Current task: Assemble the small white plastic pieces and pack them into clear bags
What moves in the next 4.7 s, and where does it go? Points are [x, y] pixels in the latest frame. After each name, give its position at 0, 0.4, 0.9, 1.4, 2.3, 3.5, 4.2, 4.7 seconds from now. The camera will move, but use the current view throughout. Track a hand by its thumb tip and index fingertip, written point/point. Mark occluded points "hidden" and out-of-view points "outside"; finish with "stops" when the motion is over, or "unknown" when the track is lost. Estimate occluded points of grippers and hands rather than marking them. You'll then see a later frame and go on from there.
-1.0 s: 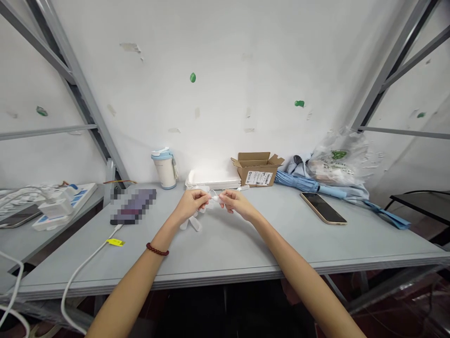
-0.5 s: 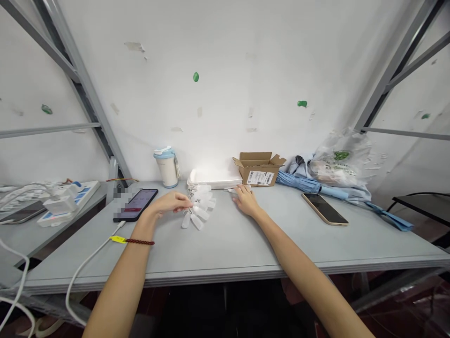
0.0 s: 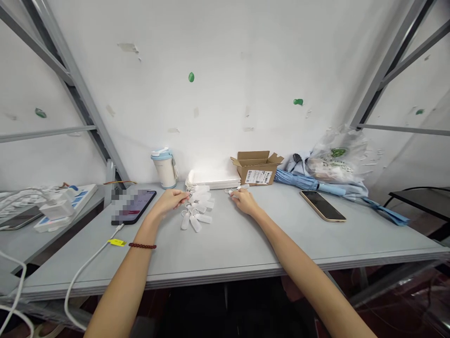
small white plastic piece with stem: [231, 192] [225, 188] [224, 191] [224, 192] [224, 196] [222, 196] [221, 199] [240, 187]
translucent plastic cap: [188, 196] [209, 196] [213, 197] [215, 195] [217, 200] [218, 197] [216, 199] hidden
left hand: [193, 193]/[189, 200] [212, 194]/[212, 196] [218, 197]/[217, 203] [216, 195]/[218, 200] [218, 200]/[219, 207] [216, 195]/[218, 203] [217, 199]/[212, 204] [193, 202]/[184, 206]
right hand: [235, 198]/[230, 195] [233, 187]/[232, 186] [232, 189]/[231, 188] [231, 191]/[229, 190] [231, 193]/[232, 195] [227, 197]/[228, 195] [228, 198]/[226, 196] [249, 198]/[239, 186]

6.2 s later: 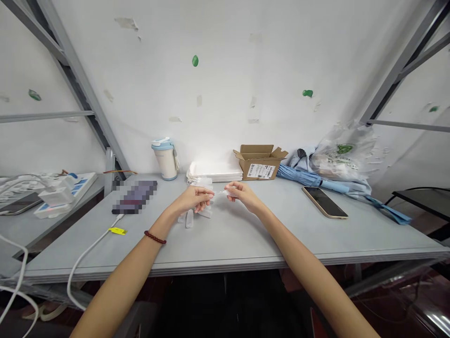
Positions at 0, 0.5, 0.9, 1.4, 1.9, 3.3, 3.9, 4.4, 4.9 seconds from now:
white packaging bag: hidden hidden hidden hidden hidden [209, 170] [212, 165] [221, 169] [244, 184]
translucent plastic cap: [212, 195] [215, 196] [216, 197] [217, 199] [220, 201] hidden hidden hidden hidden
left hand: [215, 197]/[216, 197] [217, 196]/[216, 201] [219, 198]/[216, 204] [219, 201]/[215, 207] [220, 202]/[216, 207] [204, 188]/[202, 195] [196, 171]/[199, 177] [201, 171]/[200, 168] [223, 188]/[223, 188]
right hand: [226, 188]/[227, 191] [222, 193]/[229, 201] [222, 192]/[229, 202] [219, 197]/[228, 204] [225, 185]/[225, 203] [229, 178]/[225, 176] [233, 168]/[229, 171] [241, 181]/[238, 183] [226, 195]/[233, 169]

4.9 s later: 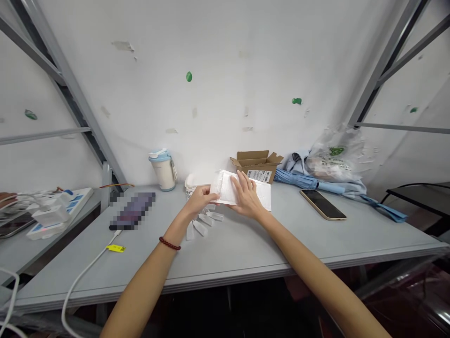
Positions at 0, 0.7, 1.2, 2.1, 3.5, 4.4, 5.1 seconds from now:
white packaging bag: [243, 192] [247, 196] [251, 197] [252, 197] [255, 199] [258, 199] [260, 200]
thin white plastic piece: hidden hidden hidden [200, 187] [209, 182] hidden hidden
left hand: [222, 196]/[222, 197] [220, 195]/[215, 200] [223, 198]/[216, 205] [194, 190]/[193, 189] [207, 184]/[208, 180] [201, 188]/[206, 190] [208, 185]/[207, 183]
right hand: [225, 203]/[230, 177] [225, 208]/[227, 182] [227, 206]/[227, 181] [230, 195]/[229, 183] [231, 196]/[231, 185] [236, 194]/[235, 184] [238, 194]/[237, 184]

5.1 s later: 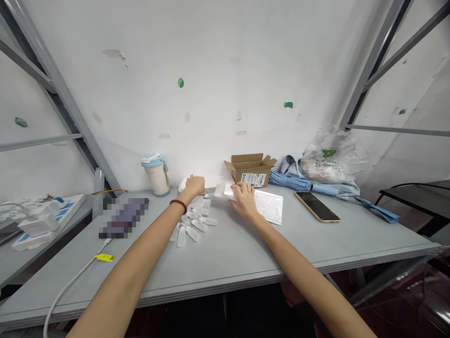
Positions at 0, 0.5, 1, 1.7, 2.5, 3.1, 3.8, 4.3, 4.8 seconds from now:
small white capped plastic piece: hidden hidden hidden hidden hidden hidden hidden [187, 205] [195, 199]
left hand: [202, 189]/[202, 187] [205, 190]/[204, 187] [206, 191]/[206, 189] [204, 182]/[205, 185] [198, 190]/[199, 193] [196, 183]/[201, 188] [191, 213]/[193, 204] [188, 214]/[188, 208] unknown

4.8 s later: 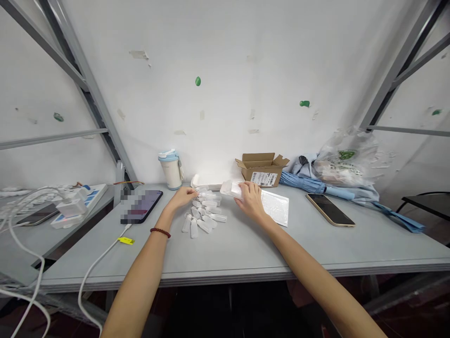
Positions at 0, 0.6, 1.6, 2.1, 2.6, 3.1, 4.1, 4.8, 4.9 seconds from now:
white packaging bag: [260, 203] [261, 204] [256, 204] [248, 198] [244, 197] [245, 198] [245, 195] [263, 198] [263, 197]
small white capped plastic piece: [207, 194] [217, 188] hidden hidden hidden hidden hidden hidden hidden
right hand: [237, 197]/[238, 186] [235, 198]/[236, 187] [231, 201]/[231, 191] [235, 201]/[233, 184] [237, 201]/[232, 186] [240, 201]/[233, 187] [233, 195]/[234, 200] [246, 204]/[248, 195] [248, 205]/[248, 194]

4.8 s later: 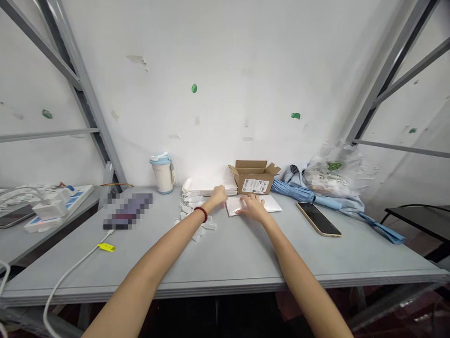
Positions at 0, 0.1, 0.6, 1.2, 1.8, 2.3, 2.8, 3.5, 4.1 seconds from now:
white packaging bag: [210, 184] [210, 184] [209, 184] [202, 182] [225, 190] [237, 205] [242, 205] [250, 206] [250, 206]
right hand: [237, 210]/[240, 201] [239, 211]/[240, 200] [237, 210]/[232, 203] [223, 201]/[224, 182] [238, 199]/[227, 188] [219, 216]/[217, 191] [220, 212]/[219, 190] [230, 204]/[232, 187] [230, 204]/[230, 191]

